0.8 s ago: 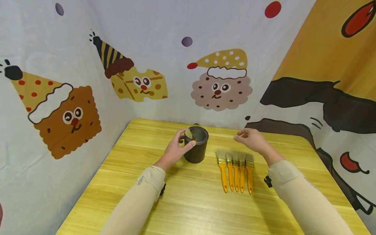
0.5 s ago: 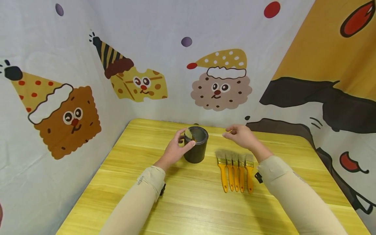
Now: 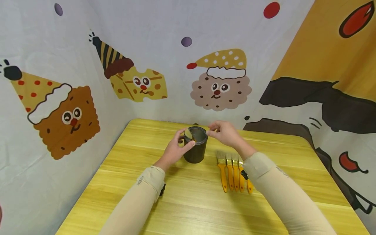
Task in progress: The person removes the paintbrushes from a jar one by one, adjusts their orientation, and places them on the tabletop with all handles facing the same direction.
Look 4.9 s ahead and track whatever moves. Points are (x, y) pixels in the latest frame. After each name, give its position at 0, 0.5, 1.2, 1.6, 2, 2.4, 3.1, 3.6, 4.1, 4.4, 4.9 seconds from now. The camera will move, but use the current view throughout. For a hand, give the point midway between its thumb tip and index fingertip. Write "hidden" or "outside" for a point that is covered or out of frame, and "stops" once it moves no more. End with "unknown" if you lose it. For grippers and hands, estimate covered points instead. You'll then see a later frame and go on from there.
paintbrush with orange handle: (190, 135) (190, 135) (189, 135) (189, 135) (189, 135) (191, 136) (202, 129) (240, 129) (262, 166) (261, 173) (259, 176)
right hand: (208, 131) (197, 135) (191, 136) (190, 137) (191, 140) (194, 139) (207, 122) (248, 123) (266, 155) (263, 162) (260, 165)

